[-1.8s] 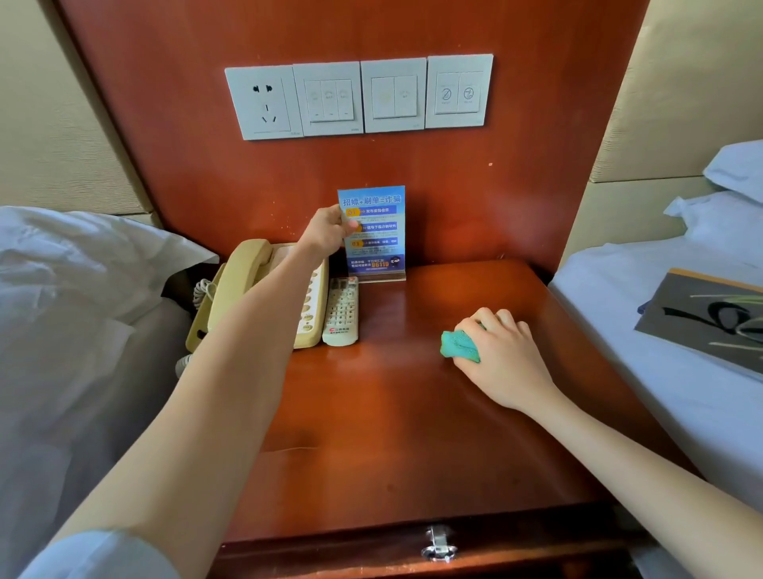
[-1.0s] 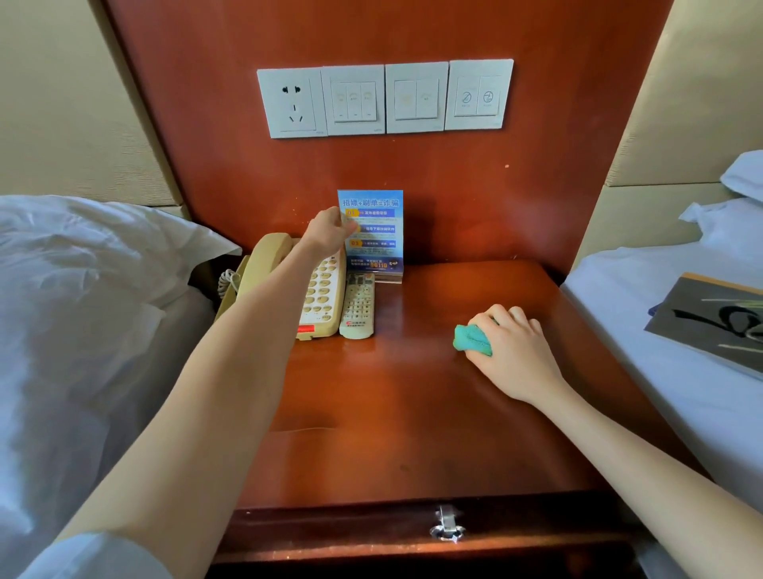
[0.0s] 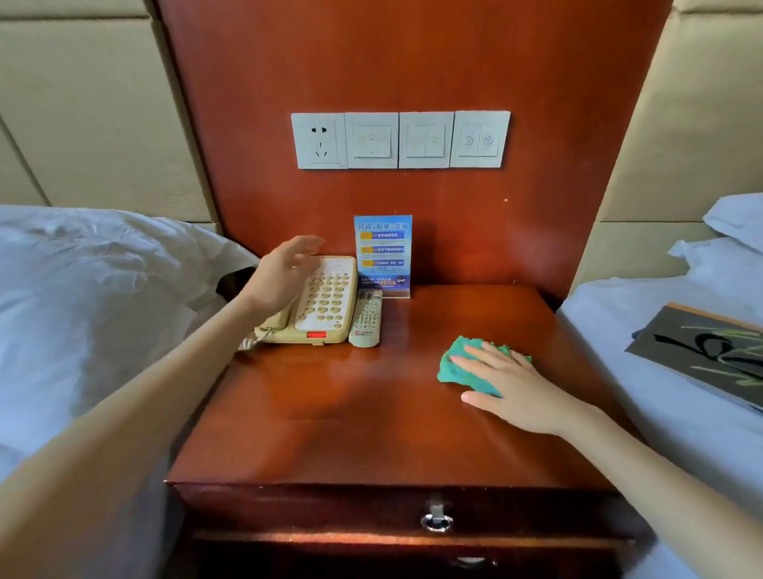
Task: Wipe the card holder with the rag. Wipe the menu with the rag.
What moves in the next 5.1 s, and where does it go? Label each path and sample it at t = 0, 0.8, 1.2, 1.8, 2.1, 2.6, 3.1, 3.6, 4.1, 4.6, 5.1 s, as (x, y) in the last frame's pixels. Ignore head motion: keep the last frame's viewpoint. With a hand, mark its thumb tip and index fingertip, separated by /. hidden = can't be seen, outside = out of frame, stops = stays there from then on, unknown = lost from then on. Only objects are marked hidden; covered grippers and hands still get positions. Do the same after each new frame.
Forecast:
green rag: (472, 367) (432, 403) (547, 411) (567, 422) (567, 422) (567, 422) (567, 422) (567, 422) (567, 422) (541, 341) (419, 346)
gray and orange menu with bow design: (705, 351) (705, 351) (705, 351) (720, 353) (691, 317) (517, 278) (449, 368) (444, 380) (430, 330) (422, 347) (414, 334)
left hand: (316, 260)/(322, 240) (278, 357)/(307, 356) (499, 336)/(520, 341) (652, 338)/(646, 352) (632, 337)/(635, 334) (429, 310)/(425, 309) (348, 319)/(365, 302) (363, 295)/(390, 313) (366, 295)/(380, 313) (366, 312)/(380, 318) (353, 310)/(371, 310)
right hand: (463, 388)/(452, 348) (444, 428)/(412, 409) (579, 413)/(569, 372) outside outside (608, 329)/(604, 325) (516, 346)/(499, 330) (490, 331)/(474, 297) (514, 336)/(546, 295) (520, 335)/(524, 312) (403, 375)/(383, 341)

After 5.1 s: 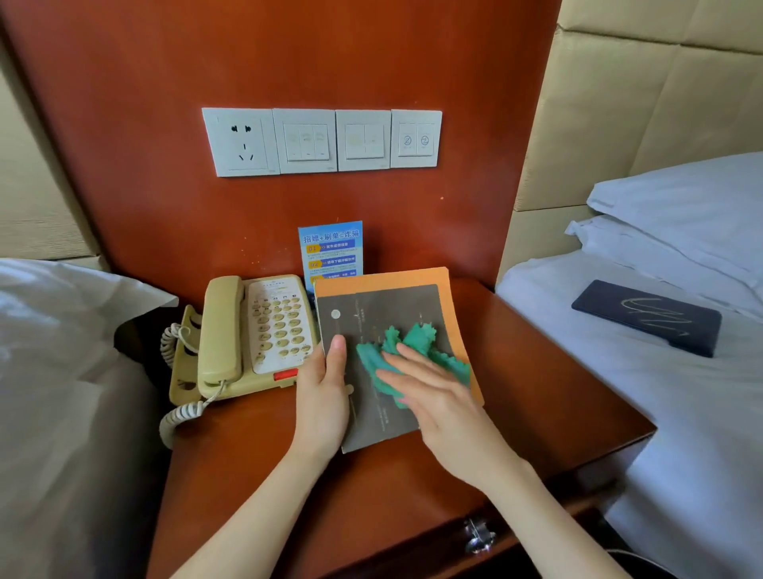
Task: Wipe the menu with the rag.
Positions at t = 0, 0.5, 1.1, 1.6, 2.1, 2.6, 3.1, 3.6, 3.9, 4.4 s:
green rag: (408, 358) (386, 359) (392, 356) (393, 342) (426, 359) (390, 383) (367, 351) (438, 370) (452, 344) (474, 302)
gray and orange menu with bow design: (391, 346) (362, 329) (341, 325) (350, 342) (343, 328) (353, 332) (369, 348) (381, 278) (441, 348) (406, 352)
left hand: (339, 335)/(359, 331) (304, 327)/(334, 319) (288, 326)/(313, 318) (316, 323)/(339, 321) (294, 320)/(319, 314) (296, 323)/(324, 320) (316, 327)/(353, 323) (338, 325)/(353, 326) (362, 356)/(387, 323) (326, 341)/(346, 330)
right hand: (409, 394)/(379, 362) (386, 400)/(344, 385) (394, 384)/(364, 364) (398, 369)/(379, 336) (425, 372)/(411, 348) (398, 409)/(370, 387) (361, 385)/(332, 363) (444, 331)/(424, 326) (485, 283)/(451, 293) (458, 294)/(454, 290)

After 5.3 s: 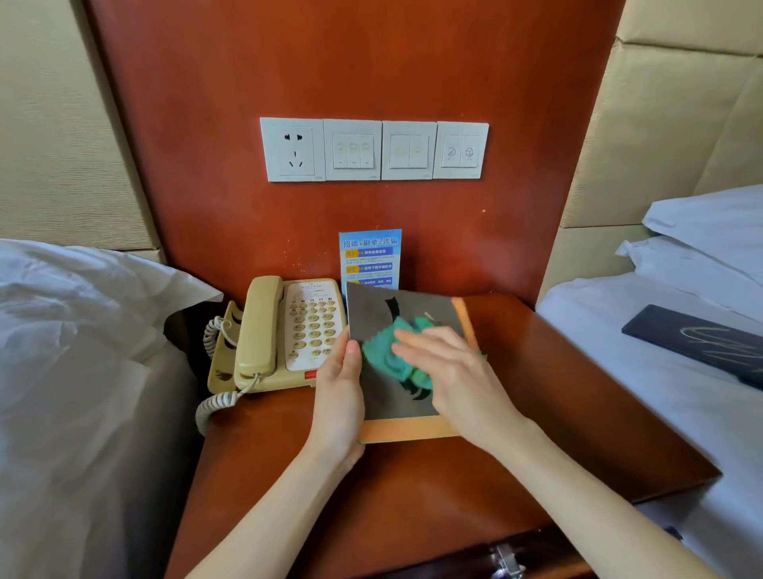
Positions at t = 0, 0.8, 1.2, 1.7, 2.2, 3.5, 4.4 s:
green rag: (399, 351) (372, 369) (397, 368) (402, 362) (504, 363) (506, 415) (484, 435)
gray and orange menu with bow design: (410, 364) (389, 345) (392, 353) (382, 345) (406, 350) (480, 427) (475, 419)
left hand: (357, 342)/(366, 319) (328, 333)/(346, 311) (338, 337)/(352, 313) (334, 334)/(346, 309) (339, 329)/(351, 314) (465, 463)/(446, 370) (462, 465)/(436, 368)
right hand: (437, 372)/(398, 342) (395, 390)/(358, 381) (416, 388)/(390, 359) (412, 345)/(396, 330) (462, 333)/(463, 326) (500, 431)/(479, 412) (487, 450)/(453, 435)

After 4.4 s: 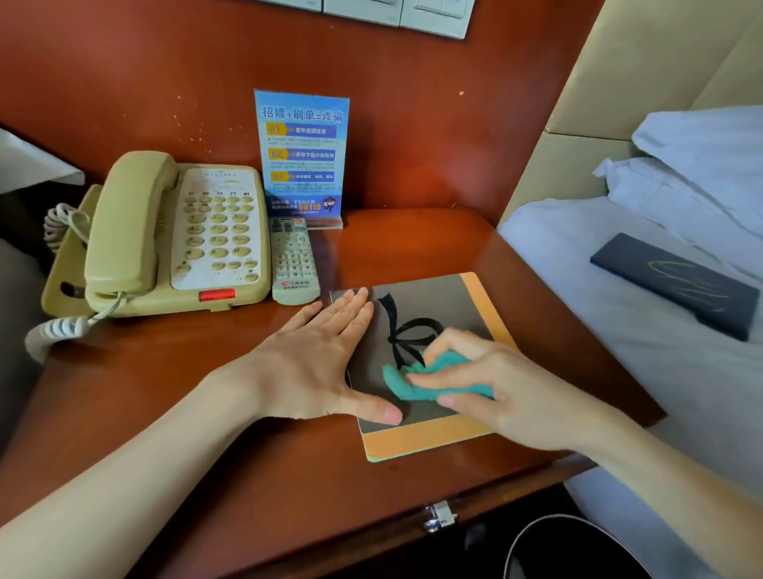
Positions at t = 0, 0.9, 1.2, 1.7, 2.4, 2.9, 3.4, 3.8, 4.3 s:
green rag: (432, 377) (394, 289) (445, 373) (410, 375) (530, 300) (554, 299) (361, 237) (360, 222) (360, 318)
gray and orange menu with bow design: (423, 358) (435, 366) (422, 360) (433, 355) (430, 354) (440, 292) (434, 312) (397, 299) (318, 260)
left hand: (402, 416)/(381, 293) (402, 420)/(368, 284) (395, 421)/(366, 287) (394, 421)/(365, 291) (425, 304)/(396, 263) (405, 245)/(411, 221) (364, 291)/(377, 241) (330, 270)/(347, 239) (225, 270)/(243, 246)
right hand: (433, 394)/(394, 377) (410, 299)/(397, 277) (457, 375)/(448, 378) (436, 384)/(420, 382) (526, 292)/(526, 280) (549, 283)/(549, 273) (372, 264)/(352, 201) (374, 250)/(361, 196) (385, 340)/(362, 288)

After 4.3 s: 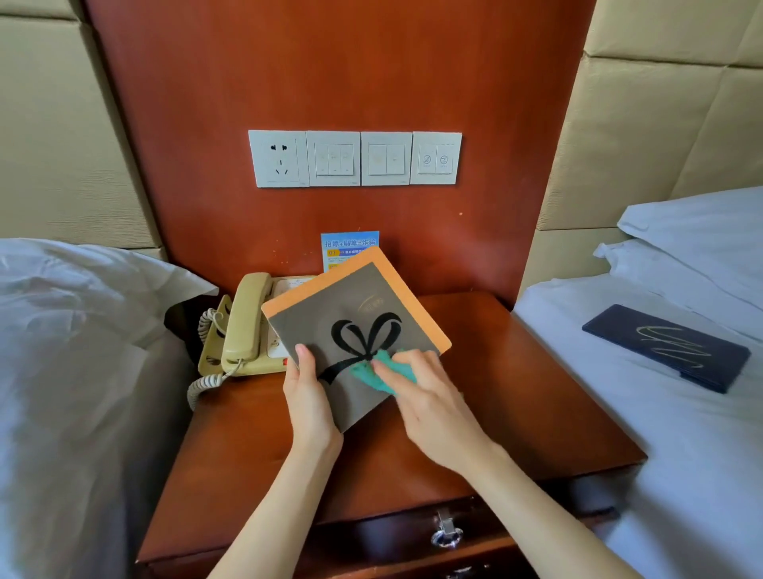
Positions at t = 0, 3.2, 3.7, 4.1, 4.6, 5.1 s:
green rag: (381, 372) (420, 375) (544, 400) (430, 416) (502, 409) (502, 409)
gray and orange menu with bow design: (355, 335) (379, 365) (393, 351) (405, 338) (422, 321) (439, 296)
left hand: (301, 342)/(311, 328) (363, 363)/(354, 323) unknown
right hand: (399, 388)/(382, 352) (424, 375)/(410, 353) (532, 396)/(526, 377) (419, 427)/(404, 403) (494, 311)/(456, 343) (489, 318)/(484, 312)

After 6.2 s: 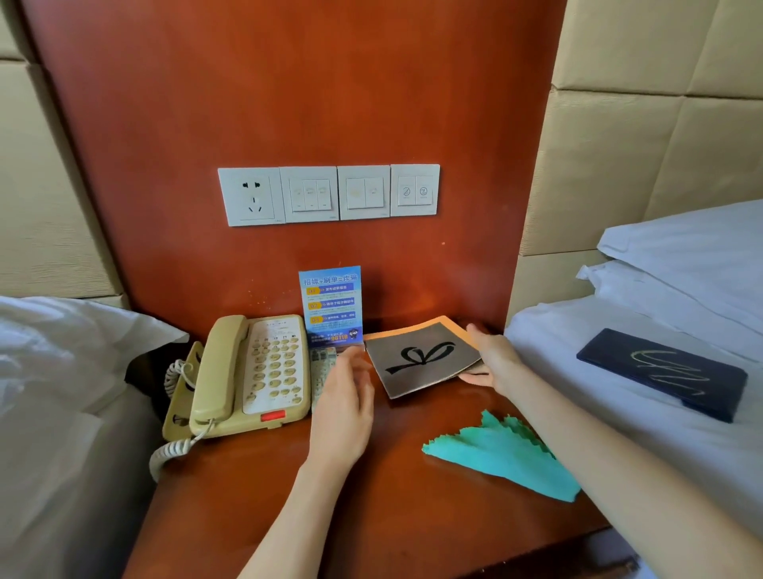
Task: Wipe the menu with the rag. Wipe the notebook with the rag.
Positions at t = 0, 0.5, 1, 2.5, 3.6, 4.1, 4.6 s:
green rag: (505, 455) (505, 455) (505, 455) (505, 455) (505, 455) (505, 455) (470, 450)
gray and orange menu with bow design: (423, 356) (426, 366) (475, 367) stops
dark blue notebook: (663, 372) (663, 372) (663, 372) (542, 367) (402, 345) (404, 359) (380, 345)
left hand: (364, 376)/(363, 349) (363, 378)/(366, 374) (429, 373)/(436, 371) (477, 374)/(492, 365) (328, 370)/(357, 367) (392, 436)/(397, 403) (371, 411)/(375, 381)
right hand: (465, 328)/(467, 339) (474, 359)/(470, 341) (616, 377)/(598, 359) (644, 386)/(642, 367) (470, 310)/(459, 293) (437, 272)/(430, 262) (476, 456)/(460, 415)

